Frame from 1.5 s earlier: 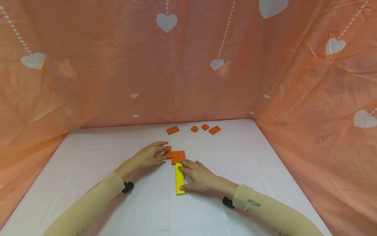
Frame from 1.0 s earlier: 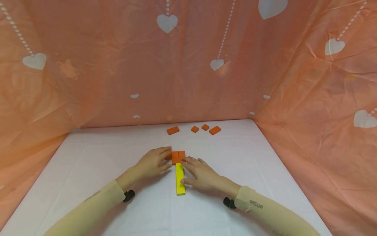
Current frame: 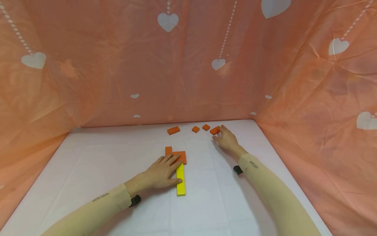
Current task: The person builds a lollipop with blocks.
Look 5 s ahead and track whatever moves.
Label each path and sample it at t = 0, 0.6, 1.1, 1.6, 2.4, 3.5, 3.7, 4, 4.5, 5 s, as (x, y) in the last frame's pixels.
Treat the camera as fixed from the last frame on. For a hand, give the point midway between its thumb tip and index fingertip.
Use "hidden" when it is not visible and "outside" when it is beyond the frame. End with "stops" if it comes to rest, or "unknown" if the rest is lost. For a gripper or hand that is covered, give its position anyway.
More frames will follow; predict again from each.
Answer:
orange rectangular block: (216, 130) (215, 131) (214, 132) (207, 135) (192, 149) (189, 151) stops
right hand: (213, 132) (212, 131) (211, 134) (203, 136) (189, 151) (185, 154) (185, 154) unknown

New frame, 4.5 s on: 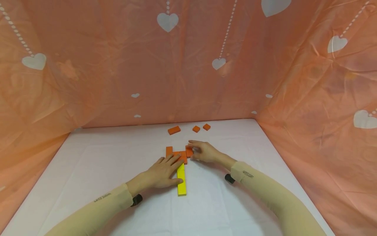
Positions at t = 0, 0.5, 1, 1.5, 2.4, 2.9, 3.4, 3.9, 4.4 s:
small orange square block: (196, 129) (196, 129) (196, 129) (196, 129) (197, 129) (195, 131) (194, 134) (187, 135) (179, 142)
right hand: (186, 152) (189, 154) (186, 164) (182, 170) (181, 172) unknown

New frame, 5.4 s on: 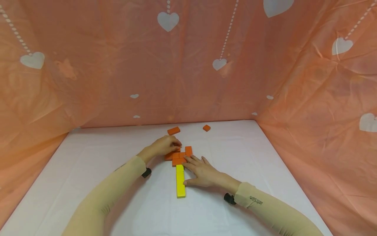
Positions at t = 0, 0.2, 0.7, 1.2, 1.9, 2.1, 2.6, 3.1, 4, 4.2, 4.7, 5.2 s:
small orange square block: (207, 128) (207, 128) (207, 128) (207, 128) (207, 128) (207, 128) (207, 128) (207, 128) (206, 128) (206, 128) (198, 130) (185, 140)
left hand: (178, 147) (177, 148) (176, 148) (176, 149) (176, 149) (176, 148) (174, 147) (179, 163) (181, 167) stops

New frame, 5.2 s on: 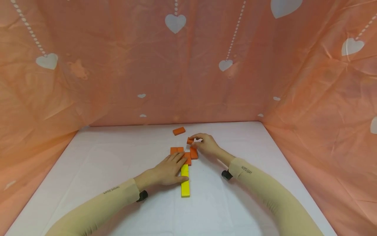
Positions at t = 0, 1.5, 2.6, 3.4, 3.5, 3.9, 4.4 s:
small orange square block: (190, 141) (187, 150) stops
left hand: (185, 168) (185, 168) (182, 150) (176, 133) (176, 133) (175, 133) (177, 137)
right hand: (188, 141) (185, 149) (190, 153) (184, 169) stops

